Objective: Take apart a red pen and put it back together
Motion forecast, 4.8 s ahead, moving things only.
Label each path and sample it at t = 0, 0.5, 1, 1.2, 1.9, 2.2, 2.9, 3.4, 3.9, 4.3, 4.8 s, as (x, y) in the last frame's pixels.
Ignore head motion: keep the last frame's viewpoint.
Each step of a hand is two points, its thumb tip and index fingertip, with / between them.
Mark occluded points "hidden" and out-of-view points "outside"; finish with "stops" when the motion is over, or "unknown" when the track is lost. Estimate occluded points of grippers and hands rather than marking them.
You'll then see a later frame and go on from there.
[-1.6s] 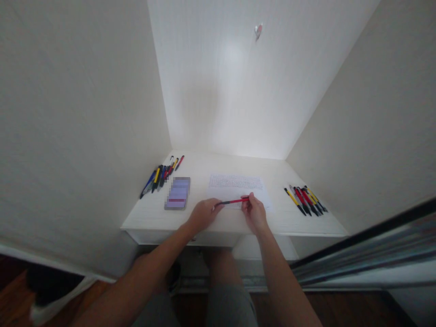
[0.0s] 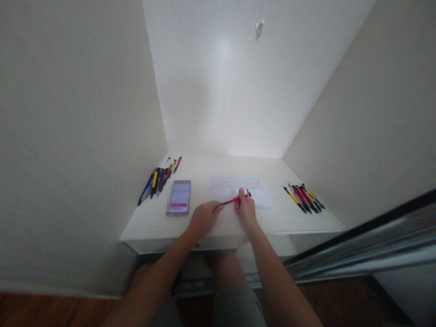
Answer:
red pen barrel: (236, 199) (235, 192) (231, 193) (229, 193) (225, 189) (221, 188) (222, 190) (222, 184) (221, 186) (228, 180) (233, 185)
dark pen grip section: (225, 203) (222, 201) (219, 198) (217, 200) (214, 195) (214, 194) (216, 196) (212, 193) (211, 197) (212, 199) (211, 194)
left hand: (221, 206)/(221, 211) (217, 204)/(214, 215) (216, 201)/(217, 206) (217, 202)/(217, 204) (212, 199)/(212, 196) (210, 196)/(211, 206) (212, 197)/(213, 207) (210, 197)/(209, 198) (212, 197)/(211, 196) (213, 201)/(213, 196) (210, 197)/(211, 193)
right hand: (241, 189)/(234, 204) (227, 185)/(228, 201) (227, 186)/(229, 197) (236, 183)/(236, 191) (228, 186)/(231, 191) (224, 185)/(227, 189) (223, 187)/(225, 191) (224, 181)/(222, 178) (222, 182)/(219, 179) (230, 175)/(229, 172) (230, 180)/(229, 178)

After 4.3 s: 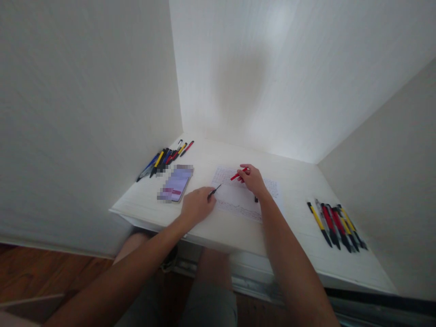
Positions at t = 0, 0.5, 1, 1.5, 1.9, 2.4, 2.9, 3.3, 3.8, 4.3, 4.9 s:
red pen barrel: (238, 175) (242, 182) hidden hidden hidden hidden (236, 191) stops
dark pen grip section: (212, 193) (211, 187) (213, 185) (207, 184) (211, 181) (216, 178) (213, 192) stops
thin ink refill: (218, 186) (218, 184) (218, 183) (233, 174) (235, 173) (236, 172) (250, 167) (262, 175) (258, 204) (252, 211) (243, 223)
small metal spring: hidden hidden hidden hidden (232, 181) (232, 182) (229, 193) stops
left hand: (211, 195)/(214, 190) (208, 190)/(212, 186) (209, 187)/(214, 181) (208, 186)/(210, 183) (211, 185)/(215, 180) (210, 186)/(215, 180) (220, 196)/(221, 186) (215, 204)/(219, 193) (217, 218)/(217, 200) (215, 219)/(217, 200) (219, 220)/(217, 200)
right hand: (239, 170)/(240, 167) (239, 176)/(238, 173) (220, 181)/(216, 182) (233, 168)/(233, 173) (235, 168)/(234, 174) (235, 167)/(236, 173) (247, 159)/(247, 163) (253, 177)/(252, 178) (251, 203)/(251, 208) (245, 213)/(247, 214) (232, 226)/(230, 226)

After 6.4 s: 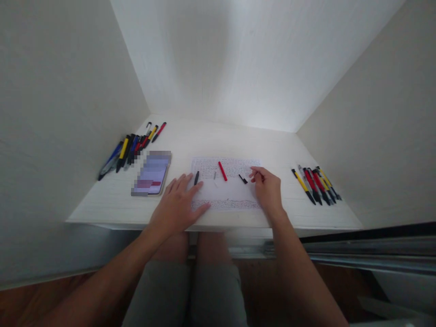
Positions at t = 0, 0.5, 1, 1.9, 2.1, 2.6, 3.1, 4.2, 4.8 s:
thin ink refill: (255, 174) (249, 170) (270, 171) stops
right hand: (256, 174)/(249, 171) (244, 169)/(240, 168) (258, 172)/(255, 174) (257, 176)/(257, 175) stops

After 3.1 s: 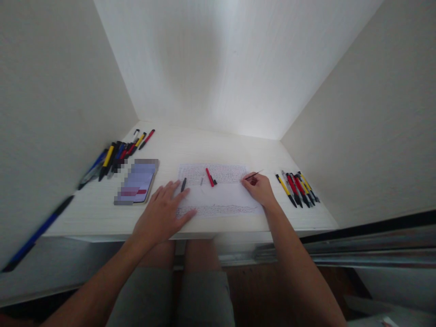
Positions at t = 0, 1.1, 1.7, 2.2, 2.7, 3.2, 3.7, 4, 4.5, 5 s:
thin ink refill: (252, 175) (253, 175) (252, 176) (253, 176) (253, 176) (253, 176) (254, 176) (262, 173) (243, 183) (204, 174)
right hand: (243, 181)/(243, 180) (243, 181)/(243, 181) (244, 181)/(244, 181) (245, 181)/(244, 181) (245, 181)/(244, 180) (245, 181)/(245, 180) (245, 181)/(245, 181) (250, 175)/(251, 174) (233, 183)/(232, 183) (207, 181)/(202, 181)

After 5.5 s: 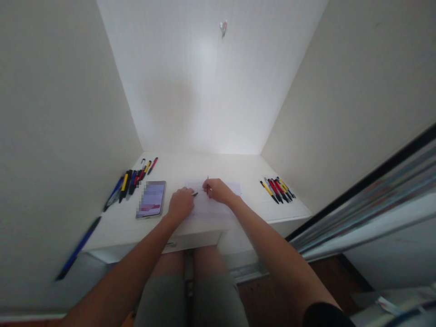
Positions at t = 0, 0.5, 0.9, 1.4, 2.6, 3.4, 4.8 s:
dark pen grip section: (195, 194) (199, 197) (203, 199) (207, 203) (217, 211) (210, 221) hidden
thin ink refill: (208, 183) (217, 188) (220, 190) (216, 191) (221, 198) (211, 211) (188, 198)
left hand: (191, 195)/(193, 196) (195, 199)/(202, 196) (198, 201)/(206, 199) (205, 206)/(209, 203) (216, 216)/(215, 212) (212, 230)/(214, 214) (183, 208)/(187, 208)
right hand: (210, 189)/(205, 191) (214, 195)/(210, 195) (215, 196)/(213, 197) (209, 192)/(207, 192) (217, 190)/(214, 182) (208, 205)/(206, 196) (206, 195)/(201, 190)

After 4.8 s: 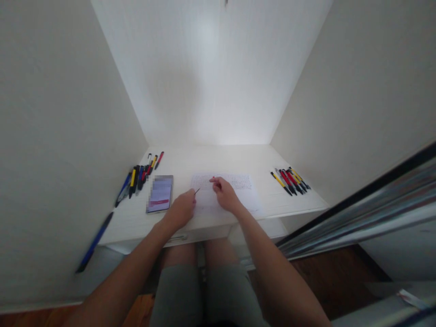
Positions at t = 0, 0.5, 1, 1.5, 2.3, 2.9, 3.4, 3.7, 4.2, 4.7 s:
red pen barrel: (216, 182) (216, 182) (216, 182) (216, 182) (206, 176) (212, 179) (208, 185) (211, 187) (208, 188) (209, 190)
thin ink refill: (196, 192) (190, 187) (189, 189) (187, 194) (185, 193) (184, 194) (181, 196) (180, 197) stops
left hand: (191, 202)/(195, 202) (204, 198)/(197, 197) (204, 199)/(197, 200) (203, 201)/(195, 204) (201, 199)/(192, 203) (201, 200)/(190, 204) (198, 197)/(189, 205) stops
right hand: (214, 188)/(208, 183) (212, 191)/(213, 186) (210, 194)/(208, 192) (210, 194)/(210, 192) (208, 171)/(208, 176) (215, 178)/(219, 178) (216, 182)/(218, 183) (218, 184)/(219, 183) (215, 187)/(215, 186) (216, 189)/(218, 186)

